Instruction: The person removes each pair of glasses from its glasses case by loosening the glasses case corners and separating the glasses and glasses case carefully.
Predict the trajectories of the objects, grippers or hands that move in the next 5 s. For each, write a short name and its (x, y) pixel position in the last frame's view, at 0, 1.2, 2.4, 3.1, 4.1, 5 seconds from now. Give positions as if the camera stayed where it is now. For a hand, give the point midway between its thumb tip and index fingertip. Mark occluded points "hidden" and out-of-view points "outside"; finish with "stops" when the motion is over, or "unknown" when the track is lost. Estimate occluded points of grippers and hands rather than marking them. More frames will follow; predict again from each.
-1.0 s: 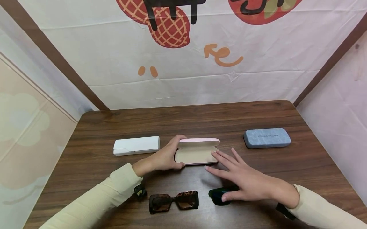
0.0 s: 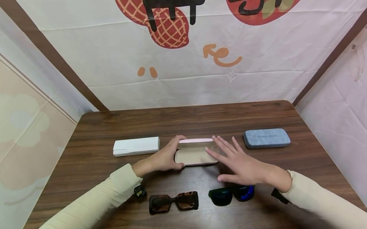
right hand: (205, 163) (204, 143) (198, 138) (197, 140) (197, 144) (198, 154)

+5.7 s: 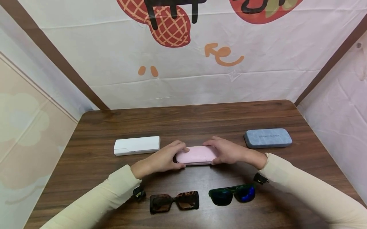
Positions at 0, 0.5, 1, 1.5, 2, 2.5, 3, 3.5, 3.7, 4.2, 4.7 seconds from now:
pink glasses case: (198, 155) (198, 155) (197, 149) (196, 141) stops
left hand: (180, 159) (179, 159) (179, 153) (178, 144) (179, 141) (179, 142) (180, 141) (185, 137) (190, 136) (204, 135) (219, 134)
right hand: (199, 154) (200, 155) (200, 148) (199, 139) (199, 136) (199, 137) (199, 137) (198, 135) (202, 134) (217, 130) (236, 134)

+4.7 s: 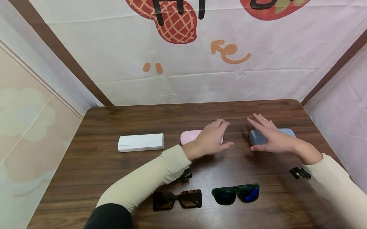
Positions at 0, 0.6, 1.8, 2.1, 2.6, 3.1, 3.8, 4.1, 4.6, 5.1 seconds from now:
blue glasses case: (272, 137) (272, 137) (273, 138) (273, 138) (273, 138) (274, 135) (269, 141) (266, 147) (257, 153) (247, 156)
left hand: (224, 133) (245, 135) (252, 141) (251, 141) (251, 140) (252, 136) (246, 146) (243, 152) (234, 157) (224, 159)
right hand: (241, 133) (261, 131) (275, 138) (276, 138) (277, 138) (279, 135) (274, 140) (271, 146) (263, 152) (251, 155)

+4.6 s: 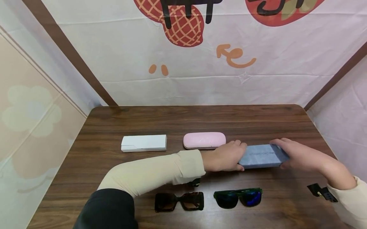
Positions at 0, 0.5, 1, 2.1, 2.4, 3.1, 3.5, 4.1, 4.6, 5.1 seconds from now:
blue glasses case: (261, 156) (251, 159) (238, 161) (215, 164) stops
left hand: (237, 159) (227, 161) (215, 160) (193, 163) (192, 164) (191, 165) stops
right hand: (266, 155) (254, 158) (241, 160) (220, 162) (219, 163) (219, 162) (220, 163) (220, 165) (220, 163) (220, 156)

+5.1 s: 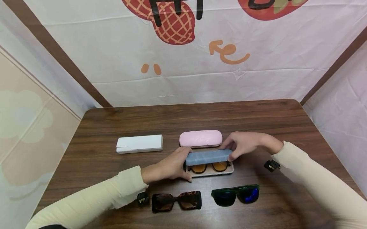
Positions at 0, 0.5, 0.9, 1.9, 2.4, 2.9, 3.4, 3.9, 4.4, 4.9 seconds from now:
right hand: (216, 155) (216, 151) (216, 151) (216, 151) (217, 150) (220, 145) (218, 140) (215, 147) (211, 156) (208, 166)

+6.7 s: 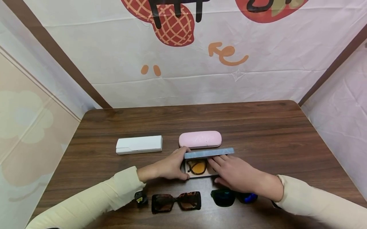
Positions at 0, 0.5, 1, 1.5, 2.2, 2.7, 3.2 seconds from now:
orange-lens glasses: (205, 166) (205, 166) (205, 166) (205, 167) (205, 167) (208, 169) (213, 173)

